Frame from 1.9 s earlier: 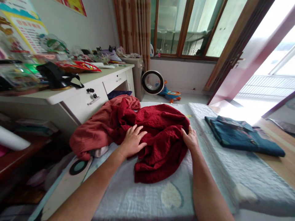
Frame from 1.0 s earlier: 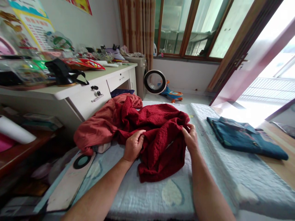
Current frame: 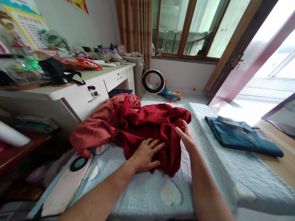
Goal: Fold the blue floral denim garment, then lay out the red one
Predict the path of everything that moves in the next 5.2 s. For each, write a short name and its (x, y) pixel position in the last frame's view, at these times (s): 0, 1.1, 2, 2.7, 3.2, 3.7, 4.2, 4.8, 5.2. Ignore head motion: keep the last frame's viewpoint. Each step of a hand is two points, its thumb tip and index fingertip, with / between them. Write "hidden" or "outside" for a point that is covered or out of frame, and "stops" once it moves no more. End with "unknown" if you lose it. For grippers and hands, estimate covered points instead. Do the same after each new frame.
dark red textured shirt: (154, 130) (155, 129) (159, 131) (160, 131) (160, 130) (161, 129) (158, 127) (158, 125) (157, 128)
left hand: (159, 165)/(165, 144) (152, 151)/(154, 141) (148, 148)/(152, 142) (149, 137)/(148, 131) (137, 120)/(129, 106) (140, 125)/(137, 113) (134, 107)/(136, 98) (156, 143)/(160, 135) (164, 158)/(163, 143)
right hand: (177, 128)/(181, 120) (182, 128)/(187, 127) (189, 127)/(194, 120) (172, 133)/(170, 129) (161, 143)/(161, 134) (160, 143)/(161, 134) (160, 141)/(160, 132) (164, 139)/(161, 136) (186, 128)/(184, 123)

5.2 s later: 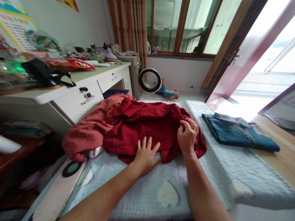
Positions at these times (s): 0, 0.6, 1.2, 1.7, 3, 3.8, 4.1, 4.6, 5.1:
left hand: (161, 158)/(160, 143) (158, 152)/(160, 145) (158, 152)/(160, 145) (157, 152)/(160, 146) (156, 150)/(159, 146) (156, 149)/(159, 147) (155, 151)/(159, 147) (155, 149)/(159, 147) (151, 147)/(157, 145)
right hand: (182, 127)/(180, 122) (183, 137)/(184, 129) (191, 135)/(192, 133) (195, 126)/(196, 120) (186, 131)/(194, 124) (182, 128)/(189, 119) (176, 134)/(178, 128) (171, 134)/(169, 129) (163, 140)/(160, 138)

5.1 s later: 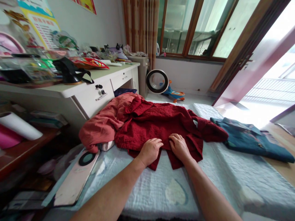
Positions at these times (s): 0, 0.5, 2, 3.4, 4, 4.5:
left hand: (159, 146)/(165, 145) (155, 142)/(162, 140) (164, 168)/(165, 152) (158, 144)/(161, 144) (158, 139)/(159, 141) (156, 136)/(157, 138)
right hand: (171, 140)/(168, 138) (166, 148)/(164, 142) (173, 146)/(169, 146) (167, 150)/(168, 149) (171, 144)/(169, 145) (175, 138)/(173, 140)

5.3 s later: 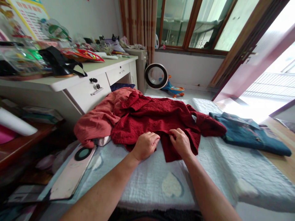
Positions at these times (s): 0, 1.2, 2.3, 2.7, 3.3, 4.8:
dark red textured shirt: (159, 120) (159, 120) (160, 122) (160, 125) (159, 127) (161, 132)
left hand: (159, 140)/(159, 141) (156, 141)/(159, 135) (154, 156)/(157, 156) (164, 167)/(165, 168) (163, 173)/(169, 160) (161, 170)/(163, 171)
right hand: (171, 135)/(169, 131) (169, 138)/(167, 138) (167, 142)/(166, 142) (167, 143)/(165, 142) (164, 150)/(160, 150) (226, 159)/(220, 151)

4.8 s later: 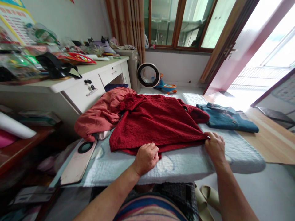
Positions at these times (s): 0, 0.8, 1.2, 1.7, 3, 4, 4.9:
left hand: (156, 153)/(158, 154) (159, 150)/(158, 150) (156, 153)/(159, 150) (154, 155)/(156, 157) (146, 149)/(151, 149) (131, 150)/(139, 141) (103, 139)/(109, 129)
right hand: (208, 139)/(204, 134) (209, 143)/(207, 138) (206, 143)/(205, 138) (206, 145)/(203, 139) (198, 151)/(189, 137) (156, 142)/(157, 132) (156, 143)/(157, 133)

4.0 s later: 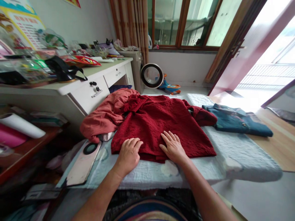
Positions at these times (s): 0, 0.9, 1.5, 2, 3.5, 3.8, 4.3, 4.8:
left hand: (134, 152)/(143, 143) (107, 141)/(113, 131) (153, 159)/(156, 154) (153, 159)/(155, 154) (158, 165)/(163, 159) (155, 159)/(162, 159) (154, 162)/(161, 162) (155, 164)/(162, 162)
right hand: (160, 145)/(160, 134) (160, 146)/(160, 135) (163, 155)/(161, 150) (165, 156)/(162, 156) (201, 139)/(200, 132) (203, 135)/(204, 131) (209, 141)/(209, 138) (178, 136)/(175, 133)

